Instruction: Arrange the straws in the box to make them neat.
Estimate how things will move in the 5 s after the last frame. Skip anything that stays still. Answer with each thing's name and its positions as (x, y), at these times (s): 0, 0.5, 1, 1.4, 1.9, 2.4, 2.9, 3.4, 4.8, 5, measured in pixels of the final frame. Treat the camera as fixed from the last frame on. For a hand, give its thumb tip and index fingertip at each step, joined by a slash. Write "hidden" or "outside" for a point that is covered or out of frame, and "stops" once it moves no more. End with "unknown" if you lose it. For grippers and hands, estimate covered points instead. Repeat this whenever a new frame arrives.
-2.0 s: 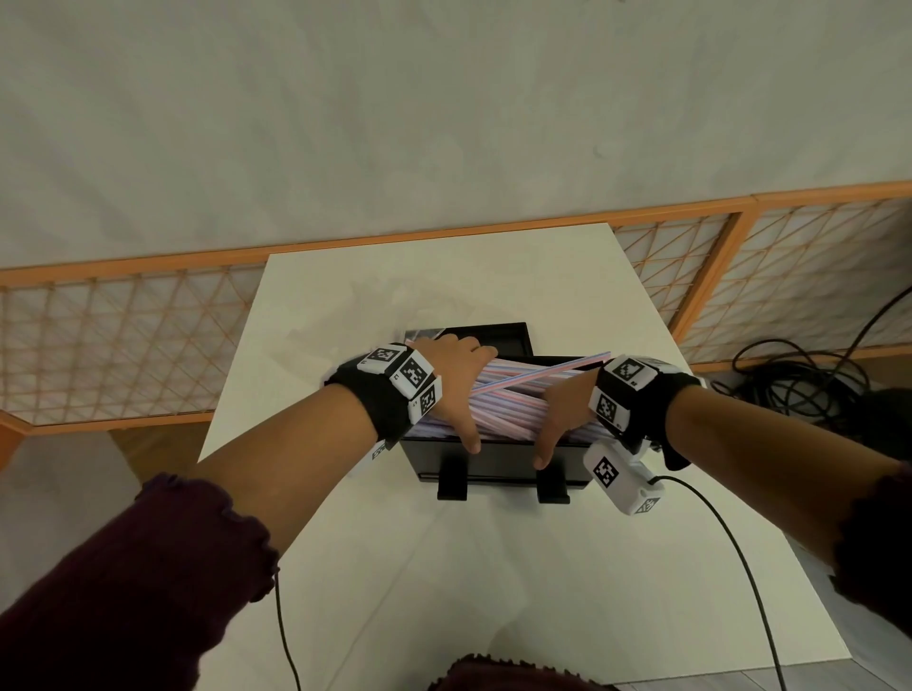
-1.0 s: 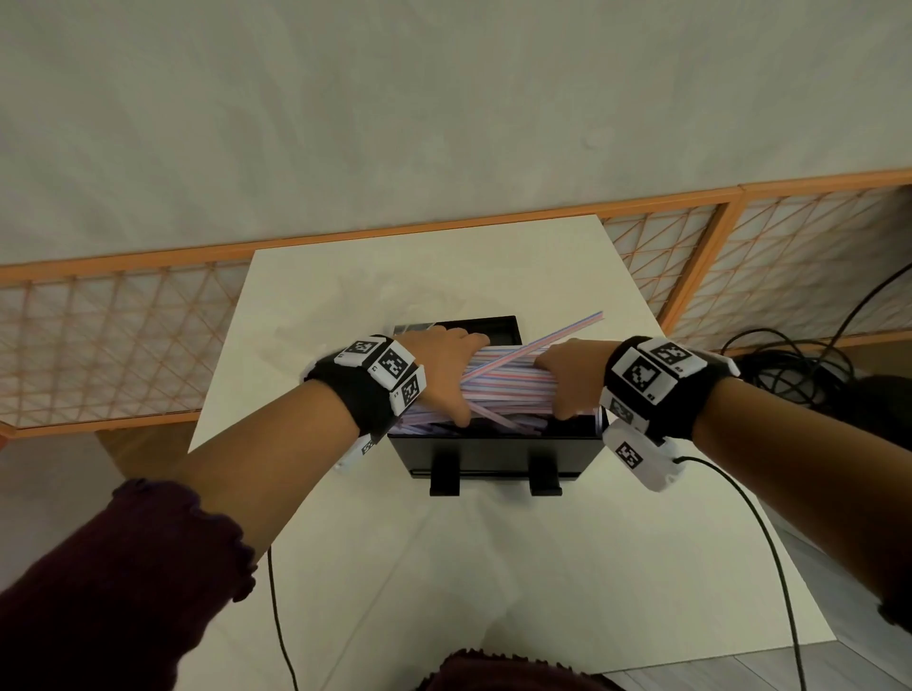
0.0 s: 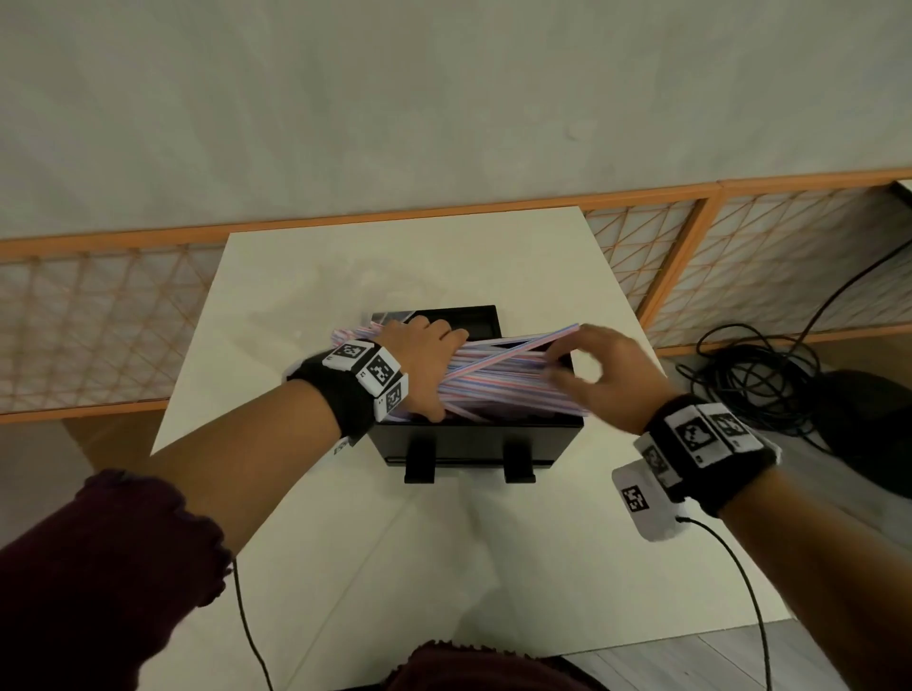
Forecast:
bundle of pink and blue striped straws: (477, 376) (484, 381) (470, 381) (454, 381) (444, 370) (413, 375) (425, 375) (467, 377) stops
left hand: (442, 415)/(461, 329) (437, 419)/(464, 329) (420, 411)/(446, 339) (437, 414)/(457, 331) (452, 399)/(453, 325) (308, 299)/(320, 298) (345, 314)/(371, 313) (494, 437)/(484, 302) (437, 441)/(464, 327) (446, 435)/(467, 323)
right hand: (541, 367)/(545, 353) (583, 325)/(574, 318) (590, 333)/(586, 296) (496, 370)/(491, 359) (473, 397)/(468, 376) (453, 389)/(457, 368) (459, 378)/(463, 353) (488, 412)/(505, 406) (504, 447)/(511, 405) (523, 422)/(534, 406)

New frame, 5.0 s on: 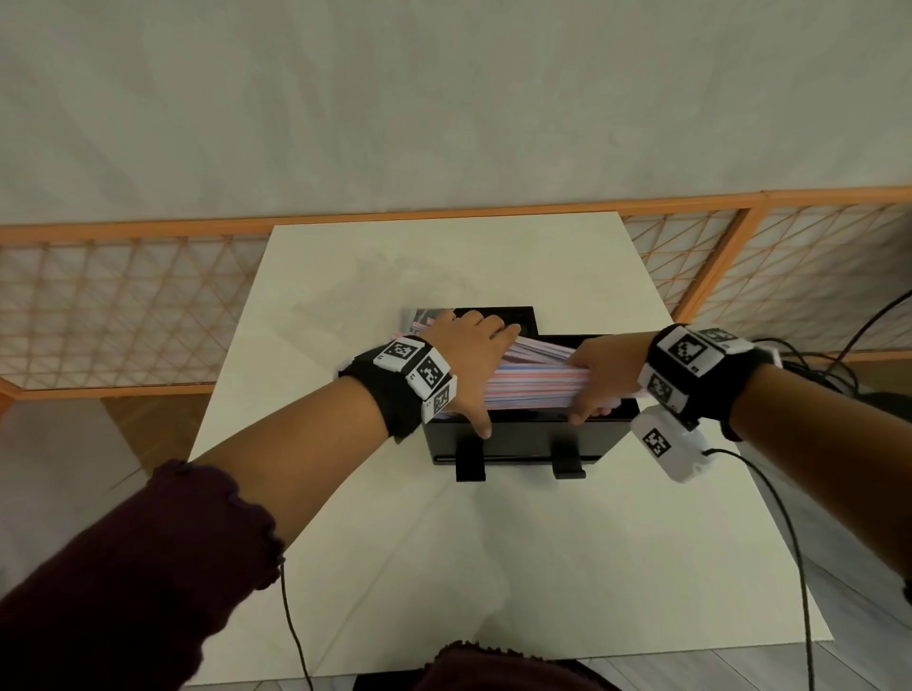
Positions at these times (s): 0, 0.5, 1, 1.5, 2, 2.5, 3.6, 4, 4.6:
bundle of pink and blue striped straws: (516, 376) (521, 375) (516, 376) (524, 380) (513, 379) (497, 374) (493, 369) stops
left hand: (492, 430)/(515, 321) (509, 432)/(519, 323) (530, 421)/(519, 336) (520, 408)/(527, 333) (518, 408)/(523, 336) (467, 306)/(445, 261) (532, 441)/(521, 332) (530, 438)/(516, 333) (542, 440)/(513, 327)
right hand: (569, 421)/(580, 406) (614, 394)/(619, 389) (549, 409)/(555, 386) (650, 306)/(630, 315) (586, 370)/(570, 374) (551, 375)/(548, 333) (591, 322)/(576, 342) (578, 318)/(565, 334) (578, 331)/(571, 353)

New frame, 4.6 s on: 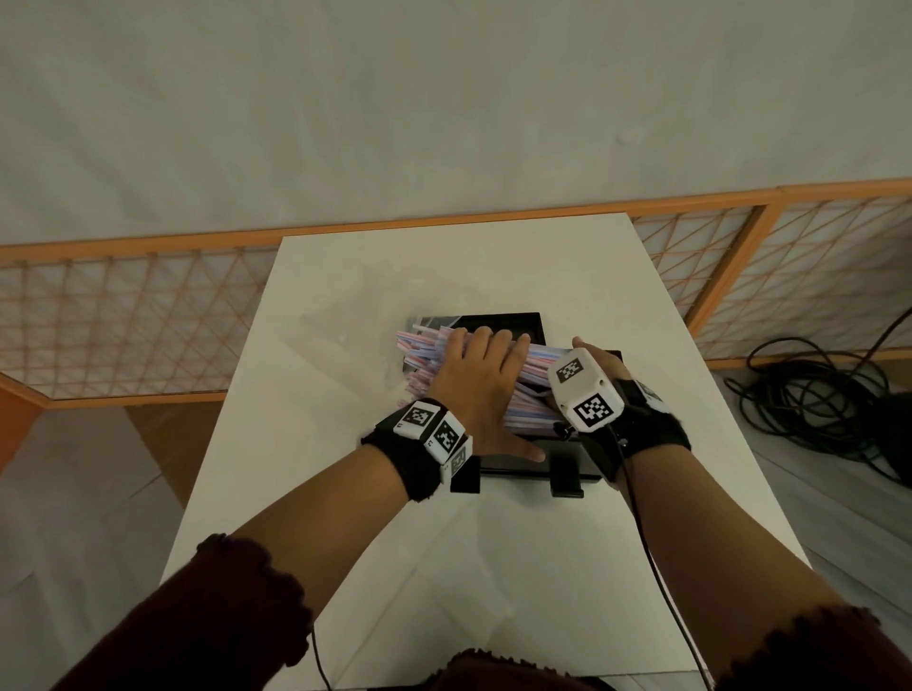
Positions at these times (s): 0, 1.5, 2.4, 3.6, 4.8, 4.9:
bundle of pink and blue striped straws: (492, 380) (529, 374) (533, 377) (498, 391) (524, 406) (516, 399)
left hand: (545, 453)/(515, 337) (561, 418)/(544, 336) (556, 399)/(531, 346) (437, 306)/(475, 323) (512, 462)/(535, 341) (505, 448)/(512, 343)
right hand: (583, 339)/(575, 362) (609, 326)/(594, 347) (641, 319)/(603, 329) (554, 412)/(537, 363) (534, 448)/(528, 361) (527, 444)/(527, 357)

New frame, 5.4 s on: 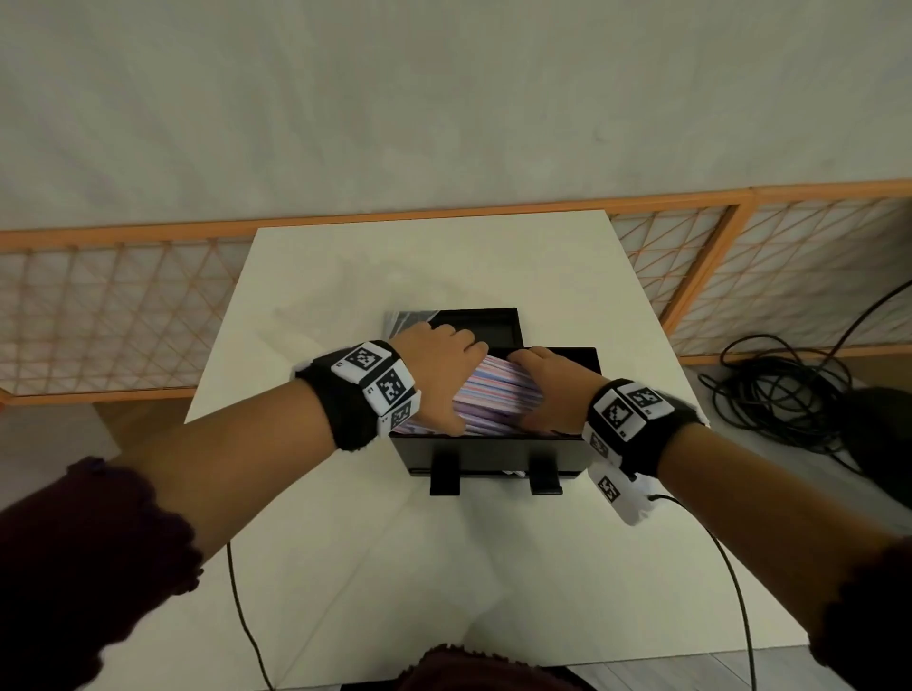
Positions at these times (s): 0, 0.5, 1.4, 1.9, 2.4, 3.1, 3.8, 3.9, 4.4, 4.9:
bundle of pink and blue striped straws: (489, 393) (494, 390) (489, 375) (490, 373) (490, 365) stops
left hand: (468, 425)/(480, 346) (470, 452)/(488, 338) (454, 419)/(468, 332) (448, 419)/(472, 327) (439, 408)/(468, 328) (449, 384)/(469, 323) (455, 411)/(469, 325) (452, 411)/(469, 325) stops
right hand: (512, 424)/(507, 362) (524, 399)/(512, 346) (473, 482)/(493, 426) (475, 446)/(509, 398) (456, 417)/(456, 385) (444, 418)/(448, 379) (456, 421)/(450, 391) (456, 419)/(450, 389) (452, 420)/(454, 393) (462, 430)/(454, 416)

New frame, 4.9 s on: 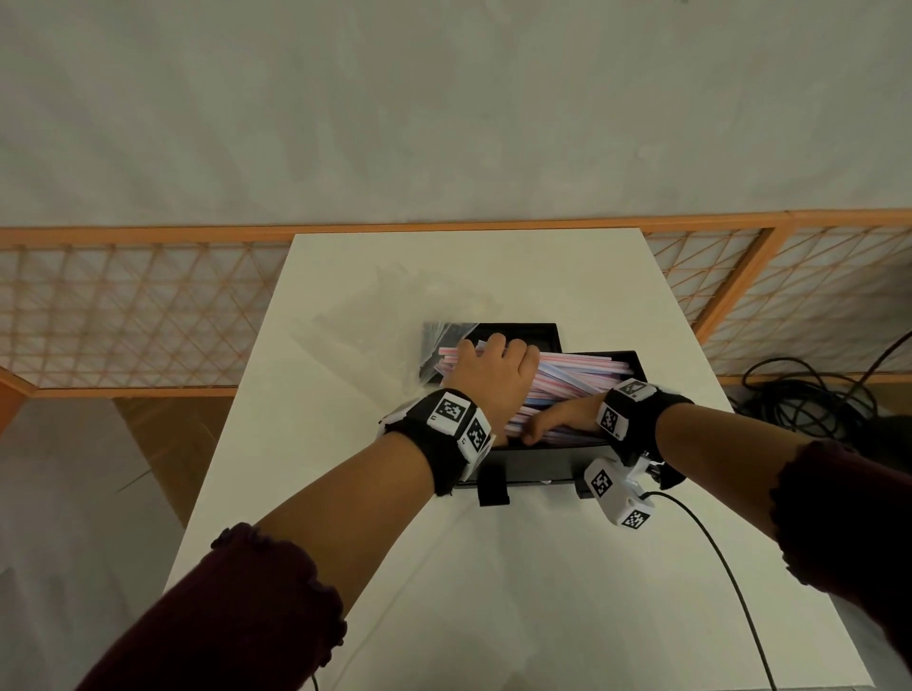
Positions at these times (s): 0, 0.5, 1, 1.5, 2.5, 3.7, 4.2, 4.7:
bundle of pink and blue striped straws: (542, 383) (540, 384) (539, 381) (551, 409) (554, 406) (567, 410) stops
black box with two latches: (543, 447) (543, 447) (555, 449) (560, 474) (581, 476) stops
left hand: (501, 423)/(521, 344) (509, 437)/(519, 345) (510, 431)/(518, 337) (505, 447)/(539, 352) (510, 448)/(533, 352) (534, 449)/(542, 355) (528, 460)/(545, 362) (522, 470)/(546, 364)
right hand: (520, 448)/(506, 432) (510, 448)/(495, 424) (526, 455)/(506, 395) (555, 506)/(535, 428) (578, 478)/(580, 448) (601, 485)/(589, 442) (605, 464)/(621, 461) (589, 502)/(578, 465)

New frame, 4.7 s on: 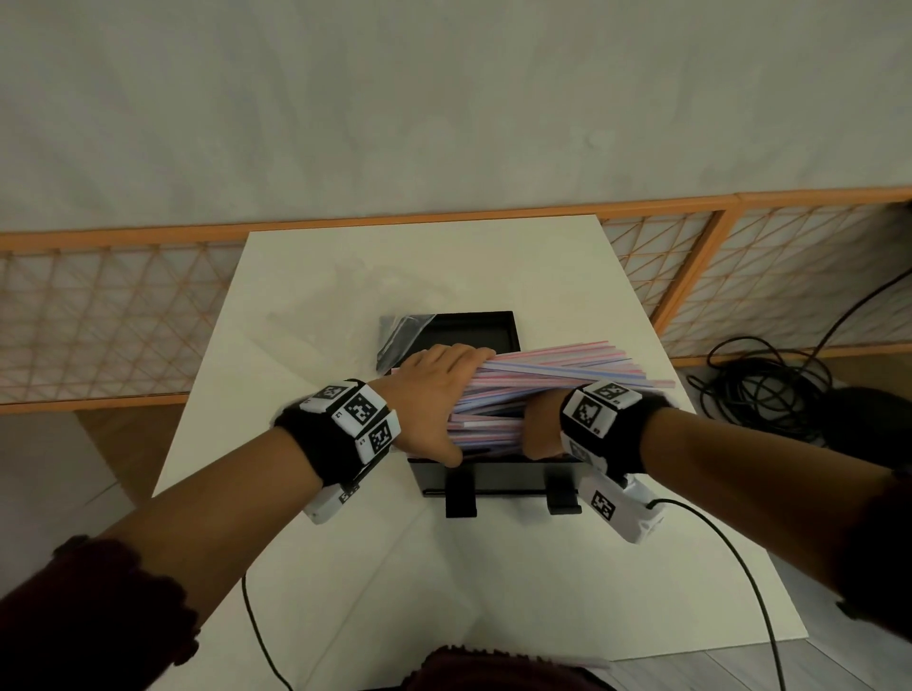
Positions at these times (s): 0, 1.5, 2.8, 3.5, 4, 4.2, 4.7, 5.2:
bundle of pink and blue striped straws: (510, 395) (513, 389) (513, 394) (502, 390) (493, 397) (485, 401) (478, 404) (472, 401)
single pink striped straw: (559, 661) (559, 661) hidden (498, 426) (500, 401) hidden hidden hidden
left hand: (465, 455)/(490, 350) (484, 431)/(488, 346) (483, 434)/(488, 349) (475, 431)/(486, 348) (471, 430)/(481, 350) (469, 433)/(482, 343) (477, 438)/(465, 333) (380, 374)/(377, 345)
right hand: (536, 482)/(524, 447) (559, 419)/(557, 415) (536, 624)/(514, 600) (561, 432)/(540, 423) (511, 443)/(519, 369) (511, 438)/(508, 355) (503, 447)/(496, 366) (505, 438)/(498, 365)

